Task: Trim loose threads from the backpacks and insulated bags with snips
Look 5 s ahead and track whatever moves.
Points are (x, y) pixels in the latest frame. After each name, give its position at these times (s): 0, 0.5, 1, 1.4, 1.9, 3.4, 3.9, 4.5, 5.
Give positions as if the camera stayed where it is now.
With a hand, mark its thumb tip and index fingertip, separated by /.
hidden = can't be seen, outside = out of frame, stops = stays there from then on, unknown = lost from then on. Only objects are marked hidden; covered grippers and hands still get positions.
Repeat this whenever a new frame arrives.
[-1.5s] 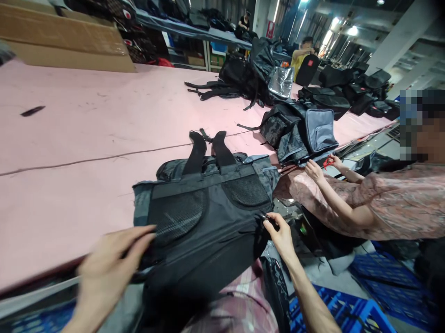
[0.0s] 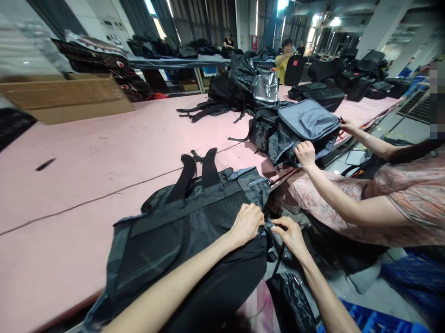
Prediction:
black and camouflage backpack: (191, 248) (186, 246) (191, 243) (192, 236) (187, 233) (191, 235) (189, 239) (186, 243) (185, 249)
small thread snips: (273, 225) (271, 224) (280, 221) (244, 193) (234, 188) (232, 187) (220, 192) (198, 199) (195, 203)
left hand: (263, 220)/(260, 225) (260, 218)/(259, 225) (244, 222)/(239, 244) (221, 191)/(223, 192) (218, 187)/(218, 191) (167, 176)/(169, 171) (192, 196)/(190, 201) (181, 194)/(179, 203) (141, 203)/(149, 200)
right hand: (271, 227)/(269, 224) (272, 228)/(270, 223) (282, 223)/(281, 219) (245, 196)/(245, 192) (229, 190)/(230, 187) (231, 190)/(231, 188) (219, 192)/(218, 190) (194, 202)/(196, 200) (192, 205)/(193, 202)

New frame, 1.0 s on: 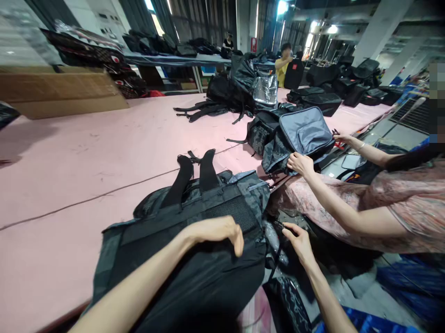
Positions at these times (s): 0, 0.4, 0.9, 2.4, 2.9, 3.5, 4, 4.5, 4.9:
black and camouflage backpack: (188, 250) (189, 243) (184, 239) (188, 242) (186, 245) (182, 250) (181, 256) stops
small thread snips: (280, 226) (244, 197) (233, 192) (232, 191) (219, 196) (195, 203) (193, 207) (192, 206) (188, 207)
left hand: (246, 229)/(240, 252) (220, 195)/(222, 196) (217, 190)/(217, 195) (164, 179)/(165, 173) (189, 200)/(187, 205) (178, 197)/(175, 207) (134, 207)/(143, 204) (147, 216)/(155, 214) (165, 216)/(171, 214)
right hand: (282, 229)/(280, 224) (245, 200)/(245, 196) (228, 193)/(229, 190) (230, 193)/(230, 191) (219, 195)/(217, 194) (192, 206)/(194, 204) (190, 210)/(190, 207) stops

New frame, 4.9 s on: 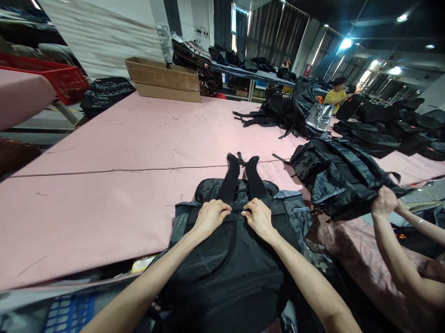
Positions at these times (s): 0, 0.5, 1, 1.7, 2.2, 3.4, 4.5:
black and camouflage backpack: (233, 254) (236, 253) (232, 256) (229, 265) (226, 264) (218, 263) (229, 273)
small thread snips: (245, 210) (251, 212) (246, 211) (243, 212) (243, 213) (226, 212) (317, 273)
left hand: (228, 211)/(231, 211) (235, 210)/(233, 214) (213, 196)/(213, 202) (188, 214)/(189, 216) (187, 217)/(188, 218) (184, 221)/(185, 221) (145, 314)/(150, 302)
right hand: (244, 212)/(244, 211) (249, 214)/(249, 210) (244, 213)/(245, 210) (243, 215)/(244, 211) (243, 215)/(244, 211) (223, 216)/(224, 214) (314, 277)/(311, 272)

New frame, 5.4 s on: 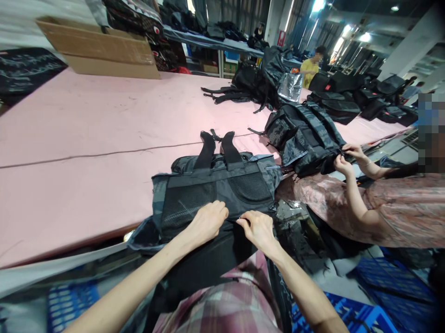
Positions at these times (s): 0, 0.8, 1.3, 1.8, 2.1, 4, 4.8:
black and camouflage backpack: (212, 217) (213, 215) (207, 193) (213, 187) (216, 187) (215, 165) (215, 164)
small thread snips: (241, 219) (294, 224) (282, 206) (282, 199) (284, 201) (273, 147) (271, 144)
right hand: (239, 220)/(240, 221) (290, 218)/(284, 222) (279, 201)/(277, 192) (277, 195)/(273, 191) (276, 197)/(273, 194) (260, 148)/(263, 140) (261, 144)/(264, 138)

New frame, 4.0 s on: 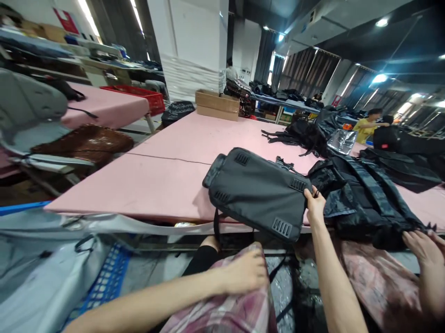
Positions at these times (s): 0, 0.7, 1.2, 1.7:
black and camouflage backpack: (259, 192) (260, 192) (250, 221) (218, 247)
left hand: (261, 280)/(261, 287) (209, 176)/(206, 172) (205, 192)/(206, 200) (195, 210)/(184, 222)

